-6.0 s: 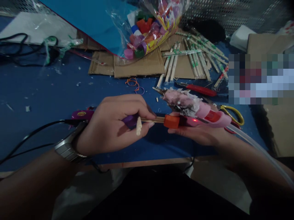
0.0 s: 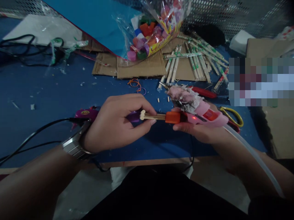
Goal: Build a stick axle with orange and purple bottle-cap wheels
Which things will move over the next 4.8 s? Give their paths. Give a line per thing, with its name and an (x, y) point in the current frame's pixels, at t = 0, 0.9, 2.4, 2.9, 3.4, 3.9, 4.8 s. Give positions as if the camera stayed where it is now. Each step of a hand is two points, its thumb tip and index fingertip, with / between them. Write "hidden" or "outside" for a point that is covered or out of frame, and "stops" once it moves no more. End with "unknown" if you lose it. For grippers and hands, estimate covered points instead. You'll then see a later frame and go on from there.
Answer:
stick axle with orange and purple bottle-cap wheels: (154, 117) (154, 116) (154, 114) (154, 117) (156, 122) (159, 126) (163, 134)
pink hot glue gun: (199, 109) (200, 109) (206, 95) (206, 90) (213, 87) (211, 94) (208, 113)
left hand: (154, 118)/(154, 117) (153, 117)/(154, 118) (150, 117)/(147, 120) (154, 119)/(153, 117) (156, 123)/(160, 122) (157, 125)/(165, 125) (154, 133)/(166, 137)
right hand: (169, 130)/(168, 103) (168, 129)/(166, 108) (187, 103)/(180, 96) (187, 94)/(185, 95) (188, 93)/(189, 89) (183, 103)/(190, 105) (182, 135)/(194, 128)

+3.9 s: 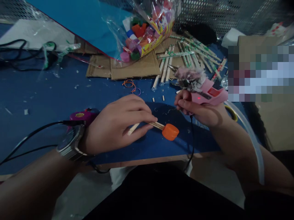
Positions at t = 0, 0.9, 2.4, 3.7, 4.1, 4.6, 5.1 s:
stick axle with orange and purple bottle-cap wheels: (153, 124) (157, 132) (147, 105) (153, 111) stops
pink hot glue gun: (202, 91) (200, 109) (215, 79) (218, 84) (210, 87) (209, 87) (244, 66)
left hand: (151, 123)/(159, 123) (149, 131)/(160, 135) (149, 107)/(144, 102) (153, 118)/(149, 99) (104, 65)/(113, 57) (109, 75)/(117, 73) (135, 99)/(137, 97)
right hand: (176, 101)/(184, 103) (176, 132)/(187, 125) (211, 72)/(194, 79) (197, 92)/(192, 92) (187, 96)/(189, 98) (185, 95)/(188, 94) (215, 69)/(217, 73)

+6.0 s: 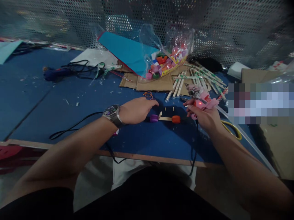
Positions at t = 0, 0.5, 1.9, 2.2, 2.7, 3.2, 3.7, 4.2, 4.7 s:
left hand: (149, 108)/(156, 106) (146, 104)/(151, 96) (143, 100)/(147, 100) (143, 101)/(145, 102) (143, 101)/(146, 103) (142, 100)/(145, 100) (143, 101)/(145, 103) stops

